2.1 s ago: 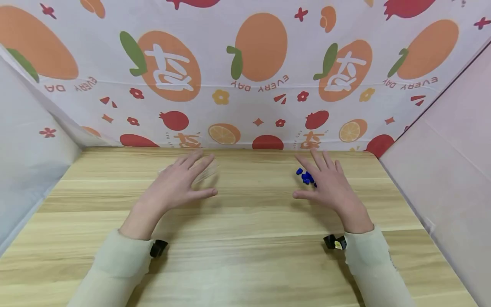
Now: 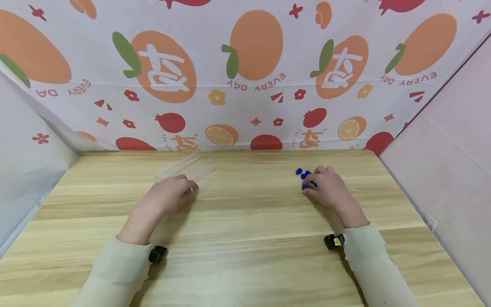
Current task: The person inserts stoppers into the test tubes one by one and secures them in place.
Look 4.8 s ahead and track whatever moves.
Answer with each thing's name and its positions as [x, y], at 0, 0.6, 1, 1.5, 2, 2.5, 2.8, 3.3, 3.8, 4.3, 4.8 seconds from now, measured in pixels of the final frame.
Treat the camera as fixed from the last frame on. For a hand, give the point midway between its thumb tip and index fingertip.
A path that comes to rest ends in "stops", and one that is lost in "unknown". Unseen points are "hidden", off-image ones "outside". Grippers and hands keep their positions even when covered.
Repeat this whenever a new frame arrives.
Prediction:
clear test tube: [192, 193] [194, 194] [205, 194] [217, 200] [228, 205] [235, 214] [241, 216] [244, 222] [247, 223] [247, 221] [252, 215]
blue stopper: [305, 187] [303, 184] [300, 177] [295, 175] [290, 174] [285, 176] [282, 177] [273, 187] [270, 191] [269, 188] [273, 182]
left hand: [180, 195] [182, 196] [197, 192] [214, 197] [224, 198] [232, 204] [238, 207] [241, 213] [243, 216] [244, 212] [247, 216]
right hand: [291, 190] [290, 186] [286, 180] [279, 176] [275, 173] [271, 174] [270, 174] [261, 183] [257, 188] [254, 188] [261, 179]

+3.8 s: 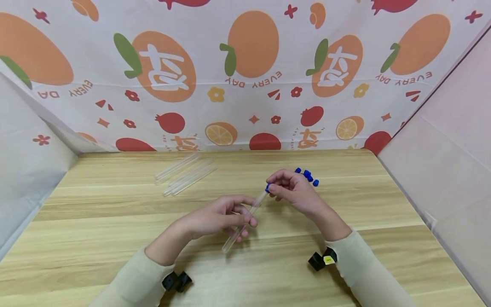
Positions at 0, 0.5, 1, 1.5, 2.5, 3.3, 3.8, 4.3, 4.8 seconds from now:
clear test tube: [245, 220] [246, 217] [250, 212] stops
blue stopper: [269, 188] [267, 185] [271, 179] [270, 177] [268, 178] [266, 181] stops

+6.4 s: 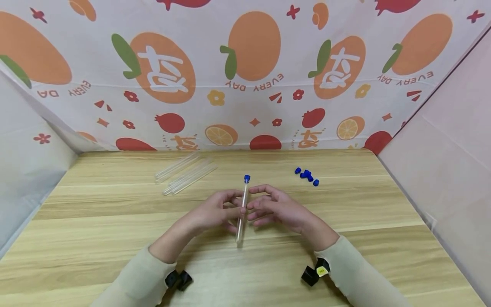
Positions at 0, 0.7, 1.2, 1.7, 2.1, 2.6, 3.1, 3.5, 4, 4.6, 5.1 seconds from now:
clear test tube: [242, 212] [245, 218] [245, 221] [245, 222] stops
blue stopper: [247, 178] [245, 186] [244, 190] [244, 191] [245, 193] stops
right hand: [238, 198] [237, 202] [237, 205] [237, 205] [237, 206] [239, 202] [255, 184] [281, 167] [292, 168] [299, 174] [301, 179]

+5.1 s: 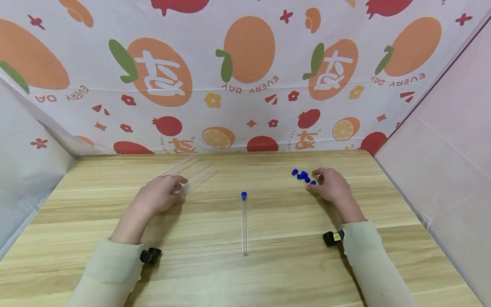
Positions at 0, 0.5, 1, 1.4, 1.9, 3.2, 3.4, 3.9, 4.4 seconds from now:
clear test tube: [194, 184] [194, 186] [195, 185] [195, 186] [198, 187] [205, 181] [207, 180] [215, 183] [224, 186]
blue stopper: [313, 182] [313, 184] [313, 183] [312, 182] [312, 181] [309, 176] [305, 176] [294, 174] [288, 174]
left hand: [173, 190] [171, 194] [170, 195] [172, 198] [175, 199] [184, 196] [187, 194] [193, 196] [200, 200]
right hand: [298, 180] [298, 185] [298, 186] [298, 186] [298, 184] [293, 176] [290, 174] [283, 174] [276, 172]

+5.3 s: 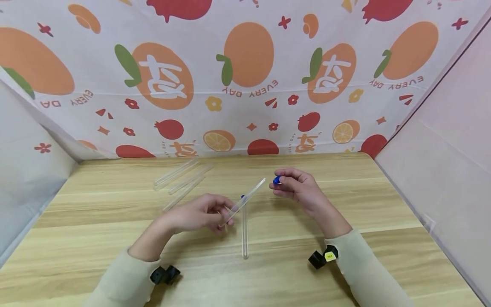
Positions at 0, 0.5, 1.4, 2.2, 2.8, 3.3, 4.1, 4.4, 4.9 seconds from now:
clear test tube: [241, 203] [246, 207] [243, 211] [247, 212] [243, 209] [241, 211] [241, 211] [241, 209] [249, 209]
blue stopper: [277, 181] [274, 182] [269, 186] [269, 184] [267, 184] [266, 187] [264, 187] [264, 185] [271, 182]
left hand: [219, 216] [221, 221] [232, 219] [236, 218] [234, 216] [233, 219] [232, 217] [233, 217] [236, 215]
right hand: [264, 177] [262, 179] [256, 182] [258, 182] [256, 182] [255, 186] [253, 188] [253, 187] [259, 180]

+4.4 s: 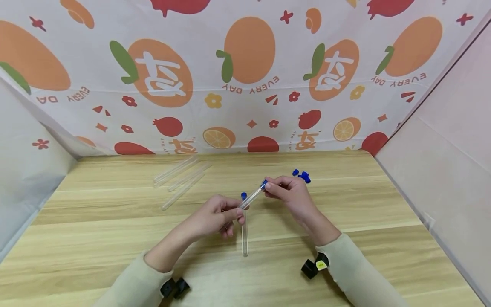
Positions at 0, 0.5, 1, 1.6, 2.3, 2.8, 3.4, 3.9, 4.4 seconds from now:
clear test tube: [242, 207] [250, 207] [251, 215] [246, 207] [255, 209] [255, 212] [255, 219] [257, 220] [256, 226]
blue stopper: [265, 183] [272, 180] [268, 184] [258, 176] [248, 175] [249, 180] [250, 186] [253, 188] [252, 195]
left hand: [233, 215] [236, 213] [238, 219] [234, 208] [236, 208] [237, 209] [237, 214] [241, 216] [244, 220]
right hand: [253, 185] [259, 178] [256, 181] [250, 188] [246, 194] [246, 197] [244, 204] [245, 205] [244, 211]

